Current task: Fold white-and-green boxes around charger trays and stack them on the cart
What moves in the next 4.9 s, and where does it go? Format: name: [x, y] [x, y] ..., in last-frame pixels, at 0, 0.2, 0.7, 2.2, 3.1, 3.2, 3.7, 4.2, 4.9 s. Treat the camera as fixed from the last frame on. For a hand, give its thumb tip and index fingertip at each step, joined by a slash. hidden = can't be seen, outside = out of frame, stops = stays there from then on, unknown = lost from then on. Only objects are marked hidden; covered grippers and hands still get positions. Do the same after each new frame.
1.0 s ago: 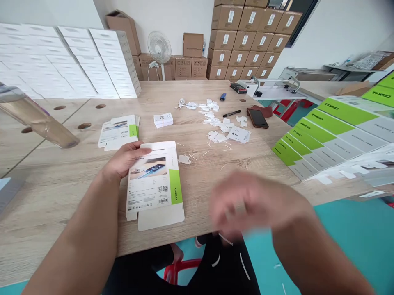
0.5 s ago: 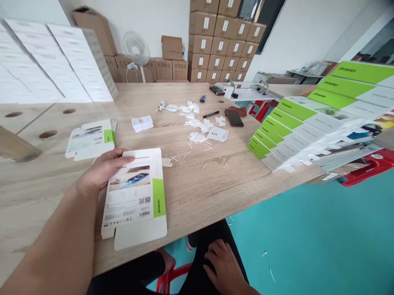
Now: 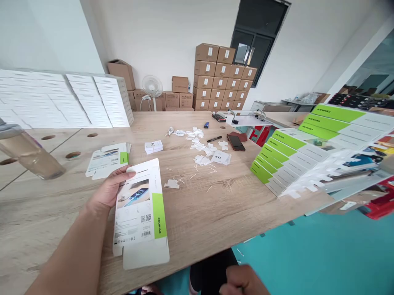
white-and-green charger box: [140, 213] [143, 223] [141, 224] [153, 228] [167, 227] [168, 226] [170, 223] [173, 222] [173, 220]
small white hang tab: hidden hidden [206, 153] [163, 187] [168, 182] stops
left hand: [137, 175]/[135, 172] [146, 181]/[144, 179] [150, 186]/[150, 185] [162, 181]/[155, 192] [166, 186]/[164, 194] [166, 185]/[164, 194] [166, 185]/[164, 193] [167, 184]/[165, 193] [165, 182]/[161, 192]
right hand: [220, 268]/[241, 281] [208, 189]/[216, 206] [205, 154]/[200, 152] [171, 179]/[164, 180] [171, 178]/[171, 186] [173, 178]/[172, 185] [173, 178]/[172, 185] [174, 178]/[172, 184] [177, 178]/[175, 183]

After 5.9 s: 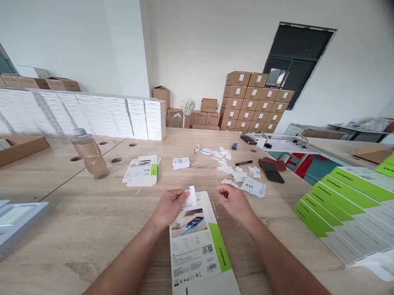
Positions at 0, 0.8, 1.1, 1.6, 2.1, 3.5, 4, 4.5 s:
white-and-green charger box: [198, 243] [192, 243] [188, 241] [184, 245] [182, 246] [182, 244] [179, 244] [189, 228]
left hand: [190, 191]/[182, 205] [188, 206]/[192, 197] [187, 204]/[191, 195] [192, 210]/[194, 198] [190, 212]/[191, 201] [193, 209]/[194, 198] [192, 205]/[194, 200] [175, 187]/[216, 208]
right hand: [217, 194]/[215, 196] [206, 201]/[197, 201] [204, 202]/[193, 200] [204, 204]/[195, 204] [203, 205]/[196, 203] [204, 208]/[199, 200] [204, 205]/[201, 200] [215, 190]/[214, 182]

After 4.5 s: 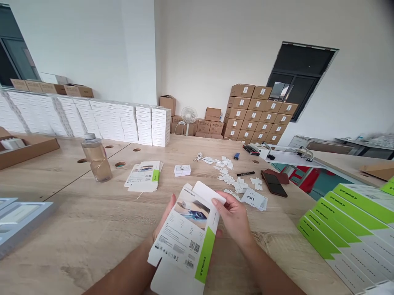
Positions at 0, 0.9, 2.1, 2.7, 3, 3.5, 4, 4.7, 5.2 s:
white-and-green charger box: [187, 238] [195, 226] [190, 245] [191, 250] [191, 249] [185, 247] [192, 254] [185, 214] [186, 204]
white instruction leaflet: [254, 199] [254, 199] [254, 199] [254, 199] [254, 199] [254, 199] [254, 199] [250, 196] [232, 189]
left hand: [175, 194]/[215, 218] [190, 205]/[194, 208] [192, 205]/[195, 207] [197, 211]/[199, 203] [195, 209]/[198, 200] [191, 204]/[193, 202] [198, 217]/[200, 212] [175, 191]/[172, 193] [167, 188]/[166, 191]
right hand: [214, 200]/[214, 192] [208, 209]/[204, 210] [213, 204]/[211, 205] [211, 209]/[210, 212] [211, 209]/[211, 216] [208, 209]/[199, 209] [209, 214]/[208, 217] [251, 197]/[250, 201] [245, 194]/[246, 188]

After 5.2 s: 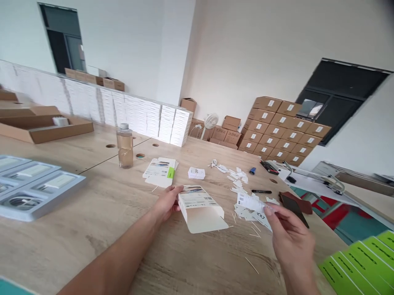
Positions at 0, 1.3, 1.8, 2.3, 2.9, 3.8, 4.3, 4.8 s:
white-and-green charger box: [200, 206] hidden hidden [185, 183] [202, 194] [218, 231] [206, 231] [198, 241]
white plastic charger tray: [41, 193] [41, 193] [71, 224] [196, 170] [228, 209] hidden hidden hidden
small white hang tab: hidden hidden hidden hidden hidden [217, 281] [197, 273] [179, 277]
right hand: [268, 212]/[269, 206] [36, 211]/[22, 202] [68, 249]/[61, 202] [187, 186]/[206, 159] [230, 230]/[230, 196] [239, 205]/[244, 187] [229, 205]/[221, 205] [224, 211]/[220, 207]

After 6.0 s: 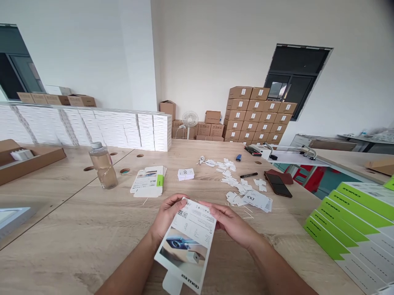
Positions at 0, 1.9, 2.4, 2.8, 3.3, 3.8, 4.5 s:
white plastic charger tray: [12, 221] [12, 221] [12, 221] outside [71, 239] [200, 255] [214, 268]
white plastic charger tray: outside outside outside outside outside [159, 257] [139, 269]
left hand: [187, 200]/[188, 199] [191, 203]/[191, 195] [176, 206]/[177, 199] outside [38, 259]/[46, 244] [184, 252]/[179, 228] [149, 185]/[156, 182]

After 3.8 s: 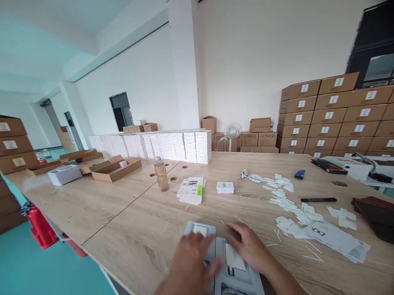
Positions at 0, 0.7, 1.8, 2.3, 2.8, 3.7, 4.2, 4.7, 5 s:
white-and-green charger box: [191, 190] [197, 184] [206, 272] [207, 266] [212, 255] [216, 264] [215, 266] [216, 267] [212, 280]
white plastic charger tray: [197, 250] [182, 248] stops
small white hang tab: hidden hidden hidden hidden hidden [282, 219] [276, 220] [258, 208] [226, 233]
left hand: [219, 257]/[216, 234] [191, 190]/[197, 188] [212, 234]/[217, 234] [218, 239]/[218, 241] [225, 231]/[224, 230] [217, 225]/[217, 223] [217, 228]/[220, 222] [218, 226]/[222, 226] [221, 225]/[221, 238]
right hand: [230, 234]/[227, 223] [237, 217]/[231, 215] [224, 236]/[220, 235] [226, 234]/[226, 240] [237, 225]/[234, 226] [281, 220]/[281, 208] [279, 216]/[276, 218] [267, 207]/[262, 201] [226, 220]/[225, 213]

